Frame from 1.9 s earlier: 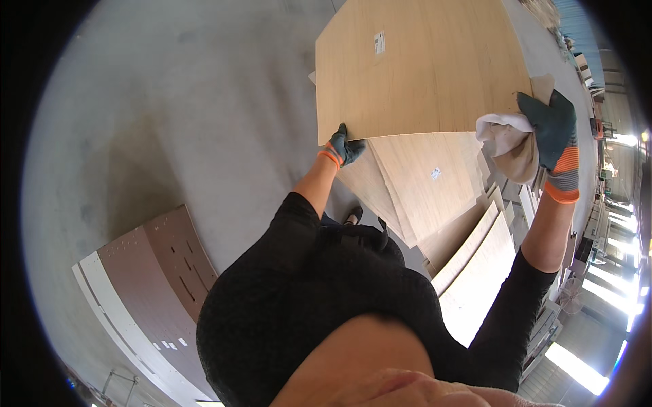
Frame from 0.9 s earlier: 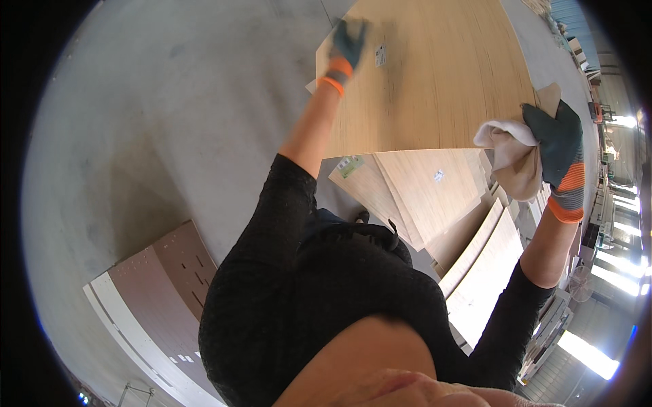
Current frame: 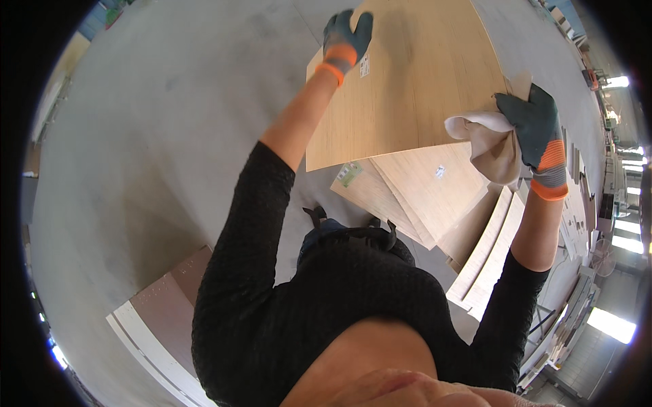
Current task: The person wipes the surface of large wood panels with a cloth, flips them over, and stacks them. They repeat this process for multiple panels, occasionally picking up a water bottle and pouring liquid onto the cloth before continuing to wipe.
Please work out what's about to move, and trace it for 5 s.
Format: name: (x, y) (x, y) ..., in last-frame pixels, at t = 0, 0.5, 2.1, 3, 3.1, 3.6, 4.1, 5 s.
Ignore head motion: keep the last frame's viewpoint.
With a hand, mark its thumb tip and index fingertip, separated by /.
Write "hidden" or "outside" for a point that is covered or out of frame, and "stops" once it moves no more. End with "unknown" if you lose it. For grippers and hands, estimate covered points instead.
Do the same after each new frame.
wood panel with one light and one dark brown face: (407, 76) (384, 73) (353, 163) (366, 165) (357, 165) (357, 166) (349, 166) (332, 155)
off-white wiping cloth: (491, 142) (472, 147) (417, 115) (286, 141) (269, 146) (310, 150) (432, 160) (444, 177)
left hand: (370, 19)/(352, 11) (354, 66)/(343, 67) (276, 174)/(276, 177) (265, 164)/(277, 176) (265, 163)/(276, 176) (263, 158)/(284, 173) (281, 158)/(283, 168) (276, 150)/(274, 159)
right hand: (499, 95)/(500, 94) (500, 114)/(503, 118) (415, 115)/(417, 112) (299, 107)/(301, 109) (277, 137)/(275, 134) (331, 173)/(329, 165) (422, 166)/(423, 159) (439, 178)/(438, 176)

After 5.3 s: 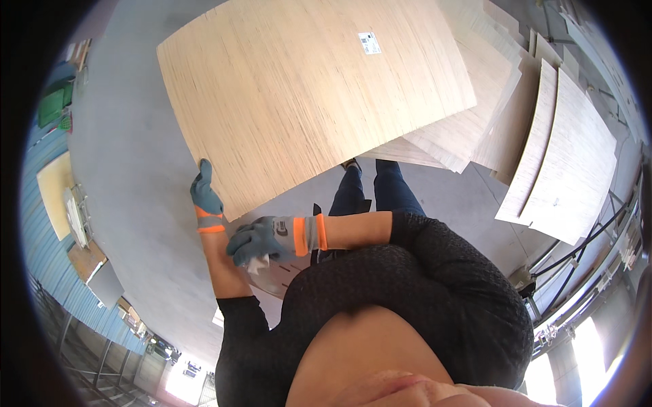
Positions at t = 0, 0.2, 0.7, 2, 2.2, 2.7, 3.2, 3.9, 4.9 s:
wood panel with one light and one dark brown face: (306, 90) (293, 62) (282, 40) (436, 103) (436, 94) (422, 83) stops
off-white wiping cloth: (257, 264) (224, 222) (469, 129) (506, 203) (515, 186) (501, 102) (494, 92) (437, 17) (279, 74)
left hand: (203, 160)/(217, 158) (173, 163)/(188, 154) (90, 123)/(101, 92) (355, 126)/(343, 123) (331, 127)/(320, 127) (372, 84)/(361, 74) (373, 83)/(368, 44) (372, 89)/(366, 48) (372, 79)/(367, 56)
right hand: (256, 242)/(238, 241) (223, 232)/(195, 214) (484, 124)/(484, 115) (499, 196)/(501, 190) (509, 182)/(510, 178) (486, 117)/(499, 108) (474, 87)/(496, 93) (451, 33)/(461, 23) (302, 58)/(293, 56)

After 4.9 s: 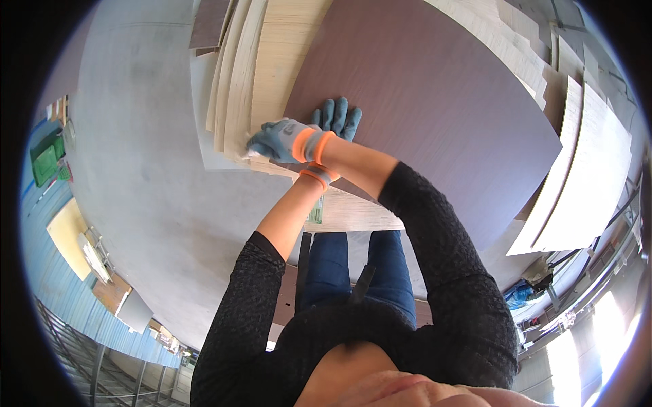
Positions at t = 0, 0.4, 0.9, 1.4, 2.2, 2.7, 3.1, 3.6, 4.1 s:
off-white wiping cloth: (253, 151) (362, 46) (285, 197) (330, 157) (465, 123) (341, 161) (300, 161) (348, 155) (350, 159)
left hand: (360, 147)/(350, 114) (251, 168)/(263, 162) (240, 165)/(261, 165) (321, 112)/(315, 88) (320, 124)/(327, 87) (318, 125)/(324, 88) (318, 129)/(327, 93) (322, 127)/(329, 90) (326, 124)/(334, 89)
right hand: (270, 142)/(259, 136) (355, 50)/(360, 34) (304, 239)/(300, 230) (406, 134)/(411, 113) (420, 146)/(421, 130) (362, 179)/(355, 165) (314, 192)/(312, 182) (318, 176)/(327, 173) (323, 175)/(328, 169)

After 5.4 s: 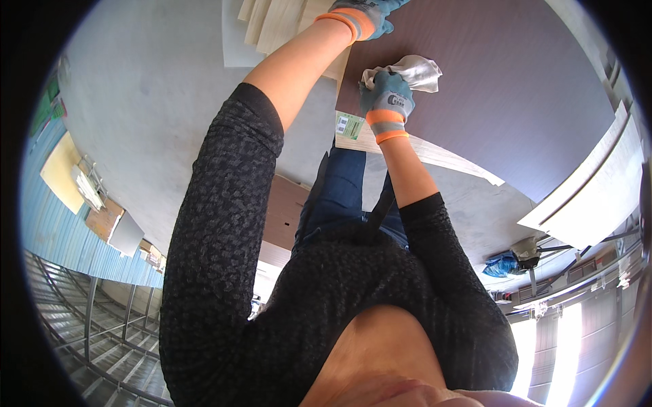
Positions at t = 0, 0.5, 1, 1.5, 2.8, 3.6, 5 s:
wood panel with one light and one dark brown face: (479, 71) (479, 71) (479, 71) (467, 68) (474, 77) (560, 176) (582, 222)
off-white wiping cloth: (410, 73) (408, 74) (447, 42) hidden (437, 196) (506, 230) (560, 263)
left hand: (389, 32)/(408, 1) (390, 32)/(409, 1) (389, 30)/outside (343, 106)/(345, 102) (347, 87)/(350, 87) outside (588, 255)/(589, 243)
right hand: (365, 82)/(375, 79) (366, 79)/(374, 77) (412, 53)/(413, 45) outside (454, 181)/(447, 174) (525, 224)/(525, 225) (568, 271)/(569, 270)

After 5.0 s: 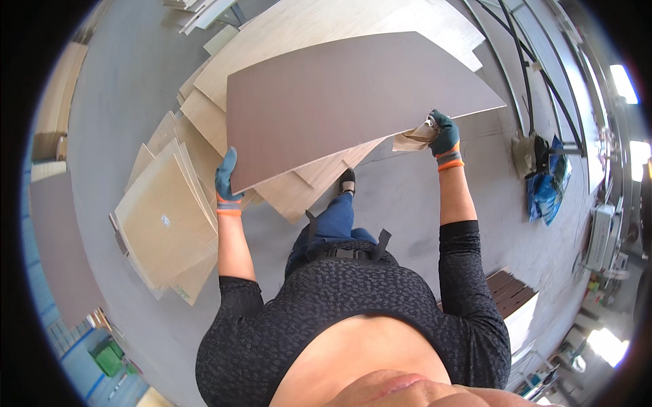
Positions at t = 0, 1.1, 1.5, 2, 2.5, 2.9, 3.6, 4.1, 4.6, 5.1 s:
wood panel with one light and one dark brown face: (341, 102) (371, 64) (371, 64) (371, 64) hidden hidden hidden hidden hidden hidden
off-white wiping cloth: (416, 136) (477, 82) (511, 73) (543, 87) (562, 85) (579, 99) (558, 66) (556, 62) (546, 35) (542, 22)
left hand: (232, 151)/(245, 141) (473, 86)/(458, 81) (509, 69)/(506, 71) (548, 75)/(548, 81) (567, 80)/(566, 84) (584, 97)/(582, 100) (553, 56)/(552, 53) (553, 58)/(558, 61) outside outside
right hand: (434, 113)/(430, 111) (490, 78)/(482, 73) (528, 71)/(522, 69) (554, 95)/(549, 97) (560, 112)/(556, 112) (550, 118)/(547, 118) (573, 89)/(573, 89) (558, 57)/(561, 61) (548, 33)/(551, 34) (546, 23)/(548, 23)

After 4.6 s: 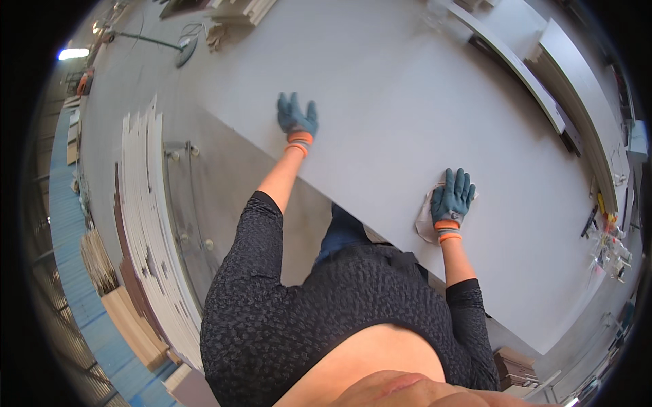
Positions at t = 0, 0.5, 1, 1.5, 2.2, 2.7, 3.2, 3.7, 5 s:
off-white wiping cloth: (433, 212) (407, 161) (402, 161) (430, 162) (529, 268) (576, 278) (561, 309) (576, 310) (576, 310)
crumpled beige rag: (216, 38) (220, 41) (269, 39) (422, 129) (546, 254) (583, 277) (568, 308) (577, 302) (577, 302)
black handbag: (496, 307) (496, 307) (496, 307) (496, 307) (496, 307) (496, 307) (496, 307) (496, 307) (486, 354)
left hand: (313, 101)/(295, 90) (238, 45)/(222, 43) (287, 66)/(280, 54) (419, 147)/(406, 115) (521, 263)/(535, 250) (575, 268)/(583, 265) (554, 304)/(562, 302) (566, 303)/(574, 292) (559, 315)/(566, 311)
right hand: (440, 185)/(450, 168) (420, 137)/(428, 120) (415, 137)/(424, 119) (447, 223)/(469, 216) (467, 317)/(471, 312) (472, 331)/(471, 326) (463, 339)/(459, 334) (481, 320)/(477, 316) (478, 356)/(477, 353)

